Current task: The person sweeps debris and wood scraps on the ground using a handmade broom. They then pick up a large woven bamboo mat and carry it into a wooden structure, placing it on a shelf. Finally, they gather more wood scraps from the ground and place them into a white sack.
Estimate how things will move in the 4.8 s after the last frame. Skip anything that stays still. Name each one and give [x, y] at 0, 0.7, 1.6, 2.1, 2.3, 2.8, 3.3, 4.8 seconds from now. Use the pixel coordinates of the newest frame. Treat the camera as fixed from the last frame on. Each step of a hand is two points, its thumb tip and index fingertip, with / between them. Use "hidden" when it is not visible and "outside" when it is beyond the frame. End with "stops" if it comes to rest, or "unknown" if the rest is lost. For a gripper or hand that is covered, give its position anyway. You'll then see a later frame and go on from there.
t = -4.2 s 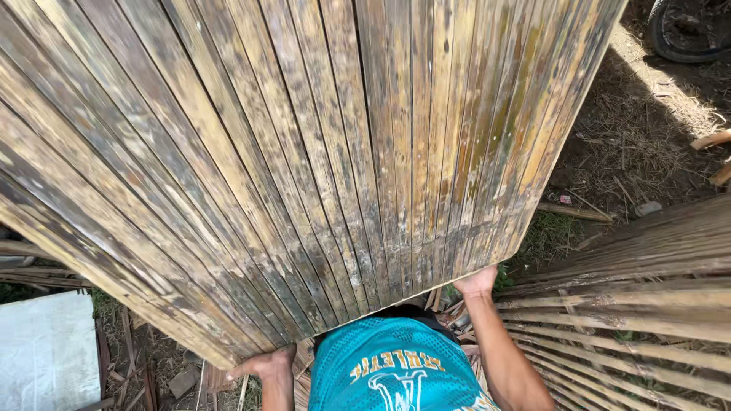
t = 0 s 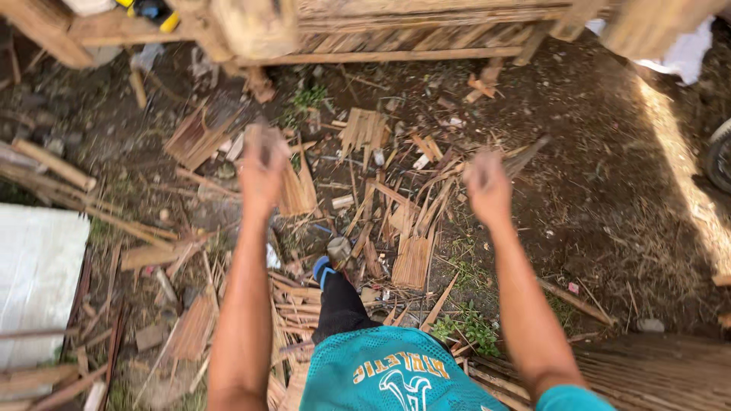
left hand: [280, 156]/[258, 135] [221, 296]/[218, 309] [412, 229]/[410, 228] [597, 133]/[595, 133] [606, 117]/[597, 120] [622, 106]/[609, 114] outside outside
right hand: [474, 176]/[483, 157] [370, 263]/[371, 260] [553, 236]/[547, 237] [667, 250]/[661, 251] [679, 238]/[671, 243] outside [702, 33]/[700, 38] outside

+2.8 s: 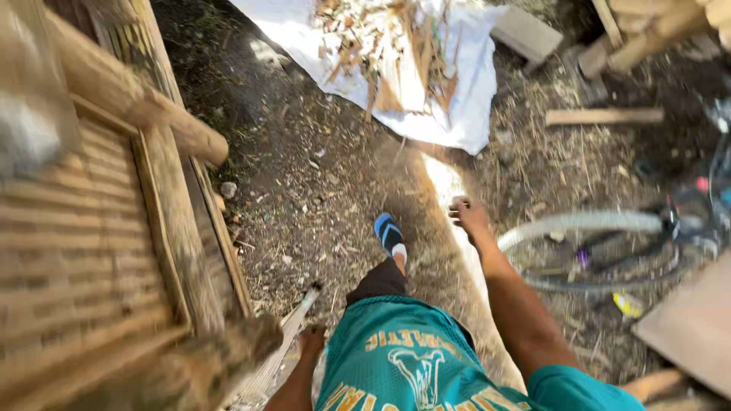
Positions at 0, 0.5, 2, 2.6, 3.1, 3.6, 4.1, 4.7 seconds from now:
left hand: [327, 313]/[323, 317] [330, 108]/[326, 111] outside outside outside outside outside outside
right hand: [452, 199]/[450, 200] [431, 144]/[434, 145] outside outside outside outside outside outside

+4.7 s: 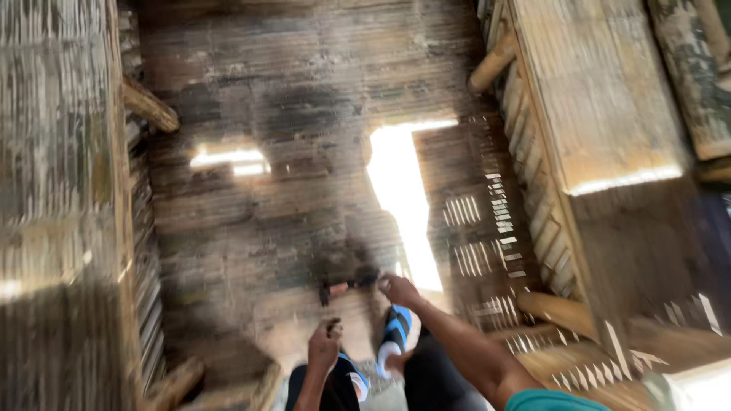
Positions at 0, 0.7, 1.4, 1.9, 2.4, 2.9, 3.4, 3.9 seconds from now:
red and black handled hammer: [346, 287] [337, 296] outside outside hidden hidden hidden hidden
left hand: [336, 326]/[336, 319] [329, 312]/[327, 310] outside outside unknown
right hand: [374, 286]/[376, 282] [359, 306]/[358, 293] [267, 393]/[254, 372] [396, 238]/[403, 237] [384, 93]/[390, 106] outside outside outside

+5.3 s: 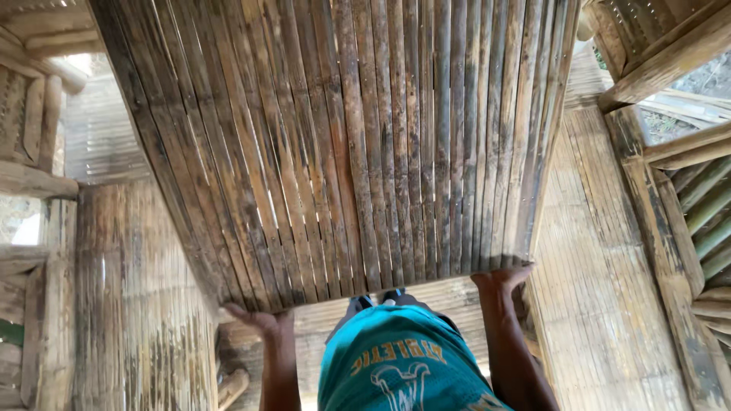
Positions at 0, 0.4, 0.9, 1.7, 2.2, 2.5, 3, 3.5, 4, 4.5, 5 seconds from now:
bamboo slat table: [348, 148] [332, 135] [335, 125] [346, 128] [356, 156] [350, 200] [368, 266] [376, 272] [379, 295] [379, 299] [375, 310]
left hand: [225, 306]/[239, 277] [222, 306]/[246, 286] [135, 301]/[139, 302] [59, 25]/[63, 80] [61, 99]/[63, 112] [74, 165]/[74, 154] [189, 269]/[190, 294] [231, 311]/[226, 323] [237, 351]/[229, 343] [240, 391]/[229, 396] outside
right hand: [536, 264]/[513, 249] [506, 261]/[479, 240] [545, 246]/[531, 252] [595, 47]/[556, 72] [624, 99]/[596, 91] [618, 151]/[591, 155] [580, 266]/[553, 273] [532, 314]/[528, 310] [535, 319]/[518, 316] [525, 352]/[524, 347] [517, 355]/[517, 346]

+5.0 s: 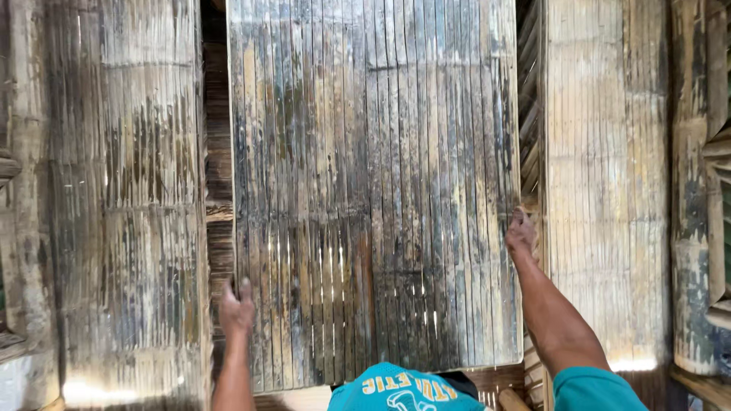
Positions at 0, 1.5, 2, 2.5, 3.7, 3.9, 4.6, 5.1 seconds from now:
bamboo slat table: [375, 188] [379, 162] [379, 131] [379, 131] [379, 131] [379, 131] hidden hidden
left hand: [244, 279]/[224, 276] [225, 323]/[196, 320] [227, 361]/[217, 361] [335, 410]/[334, 407] outside outside outside outside
right hand: [514, 203]/[513, 204] [508, 276]/[535, 258] [492, 288]/[519, 265] [409, 339]/[407, 325] outside outside outside outside

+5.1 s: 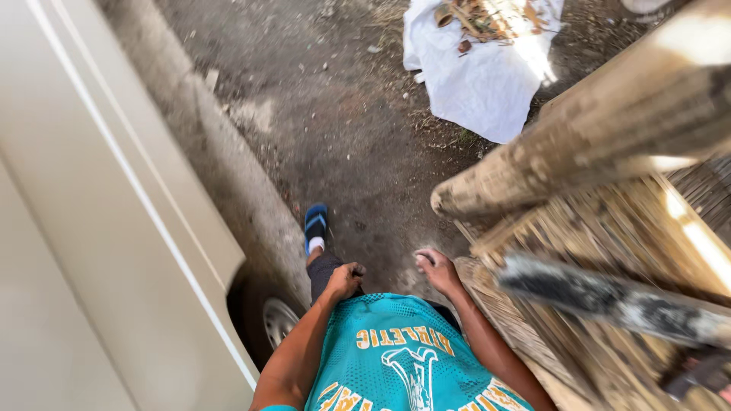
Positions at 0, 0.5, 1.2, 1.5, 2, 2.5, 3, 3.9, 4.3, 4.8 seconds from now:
left hand: [361, 278]/[365, 268] [317, 136]/[319, 138] [338, 74]/[335, 83] [396, 25]/[390, 34] outside outside outside outside outside outside
right hand: [420, 258]/[418, 253] [401, 213]/[398, 217] [458, 67]/[456, 77] [502, 70]/[496, 79] [546, 72]/[540, 80] outside outside outside outside outside

